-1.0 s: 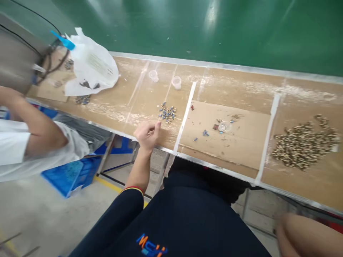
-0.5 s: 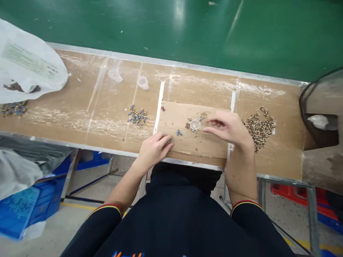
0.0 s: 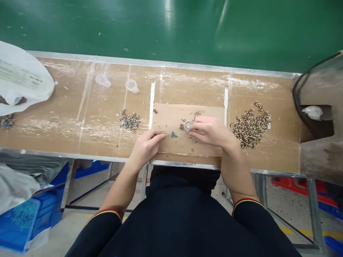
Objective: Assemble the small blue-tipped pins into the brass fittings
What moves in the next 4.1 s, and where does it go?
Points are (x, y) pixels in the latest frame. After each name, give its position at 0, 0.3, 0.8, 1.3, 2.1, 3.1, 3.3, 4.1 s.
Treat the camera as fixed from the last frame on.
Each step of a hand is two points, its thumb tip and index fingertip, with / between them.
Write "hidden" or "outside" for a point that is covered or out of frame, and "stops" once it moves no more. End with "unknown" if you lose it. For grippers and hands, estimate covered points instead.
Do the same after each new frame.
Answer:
small blue-tipped pin: hidden (176, 126) (176, 125) (178, 123) (190, 121) (192, 122) (191, 121) (176, 118)
left hand: (161, 136)/(167, 137) (163, 128)/(167, 128) (171, 134)/(176, 132) (175, 125)/(177, 129) (189, 122)/(190, 122) (189, 122)/(192, 123) (189, 122)/(190, 123) (176, 120)/(172, 120)
right hand: (189, 131)/(189, 133) (190, 126)/(190, 130) (193, 123)/(195, 127) (192, 123)/(192, 126) (215, 116)/(214, 121) (205, 118)/(205, 122) (214, 116)/(213, 120) (281, 95)/(270, 98)

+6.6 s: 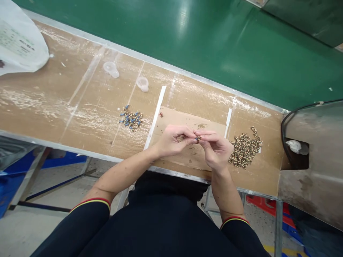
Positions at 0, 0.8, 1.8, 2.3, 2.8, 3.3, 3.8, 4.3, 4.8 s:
right hand: (198, 139)/(197, 140) (197, 141)/(198, 142) (200, 138)/(195, 139) (198, 140)/(192, 142) (199, 140)/(192, 143) (201, 138)/(194, 138) (199, 139)/(193, 142) (198, 139)/(193, 144) (202, 140)/(205, 133)

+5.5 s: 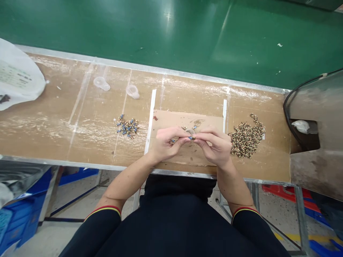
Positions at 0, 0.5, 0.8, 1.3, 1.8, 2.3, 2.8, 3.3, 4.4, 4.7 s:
thin wooden toothpick: hidden hidden hidden (195, 118) (204, 124) hidden hidden hidden hidden hidden
small blue-tipped pin: (190, 138) (190, 139) (190, 140) (178, 128) hidden hidden hidden hidden hidden hidden
small brass fitting: (193, 138) (192, 140) (192, 141) (181, 130) hidden hidden hidden hidden hidden hidden
small blue-tipped pin: hidden hidden hidden hidden (169, 142) (170, 138) (186, 126) hidden (176, 115) (177, 116)
left hand: (191, 139)/(191, 140) (192, 141)/(192, 141) (193, 143)/(191, 143) (175, 131)/(175, 131) (109, 125)/(117, 139) (166, 137)/(169, 139) (185, 129)/(183, 128) (184, 122)/(182, 121) (180, 118)/(175, 111) (180, 119)/(174, 112)
right hand: (193, 138)/(189, 137) (192, 140)/(188, 140) (192, 141)/(187, 141) (202, 130)/(198, 123) (208, 126)/(205, 130) (196, 136)/(192, 135) (191, 132)/(189, 135) stops

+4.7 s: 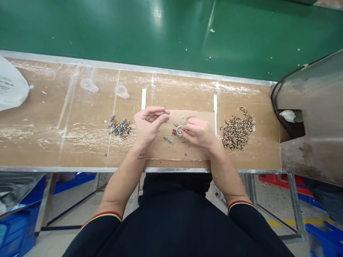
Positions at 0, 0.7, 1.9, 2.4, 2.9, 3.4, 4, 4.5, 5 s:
thin wooden toothpick: hidden hidden (193, 126) (201, 125) hidden hidden hidden hidden hidden
small blue-tipped pin: (166, 113) (168, 113) (183, 127) (180, 127) (174, 124) (176, 121) stops
small brass fitting: hidden hidden hidden hidden hidden hidden (236, 108) (232, 114) (220, 119)
left hand: (169, 116)/(164, 110) (171, 116)/(167, 111) (185, 130)/(181, 121) (182, 130)/(177, 123) (176, 128)/(166, 122) (175, 125)/(165, 119) (179, 127)/(176, 123) stops
right hand: (180, 129)/(182, 134) (180, 128)/(181, 133) (200, 122)/(200, 127) (204, 122)/(204, 127) (239, 108)/(232, 106) (239, 108)/(238, 108) (234, 109)/(231, 109) (231, 115)/(231, 115) (223, 119)/(222, 116)

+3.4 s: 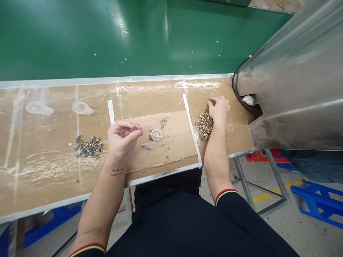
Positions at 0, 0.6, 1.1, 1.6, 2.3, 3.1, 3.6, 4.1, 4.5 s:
small blue-tipped pin: (140, 128) (146, 130) (147, 129) (146, 128) (146, 129) (153, 132) (155, 133) (155, 134) (152, 136)
small brass fitting: hidden (202, 103) (202, 109) (193, 116) (195, 105) (163, 128) (157, 132) stops
left hand: (142, 133)/(132, 128) (147, 133)/(146, 129) (149, 131)/(145, 129) (148, 131)/(144, 128) (148, 131)/(147, 128) (153, 134)/(155, 133) (155, 136)/(155, 134) (155, 136)/(155, 134) (153, 136)/(154, 138)
right hand: (209, 102)/(208, 101) (201, 104)/(198, 104) (201, 110)/(201, 110) (195, 115)/(194, 112) (194, 107)/(194, 104) (164, 129)/(165, 130) (156, 135)/(164, 134) (155, 136)/(162, 136) (153, 137)/(161, 139)

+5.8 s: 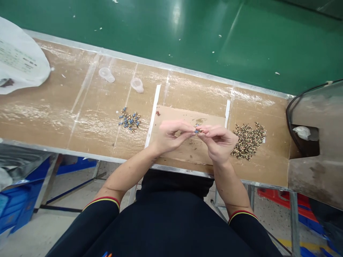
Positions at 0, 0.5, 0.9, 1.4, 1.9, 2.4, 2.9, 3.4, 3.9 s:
right hand: (197, 135)/(204, 137) (197, 135)/(203, 140) (196, 137)/(203, 142) (197, 135)/(202, 137) (200, 132)/(206, 135) (199, 134)/(206, 137) (200, 134)/(209, 138) (201, 133)/(212, 139) (199, 134)/(208, 141)

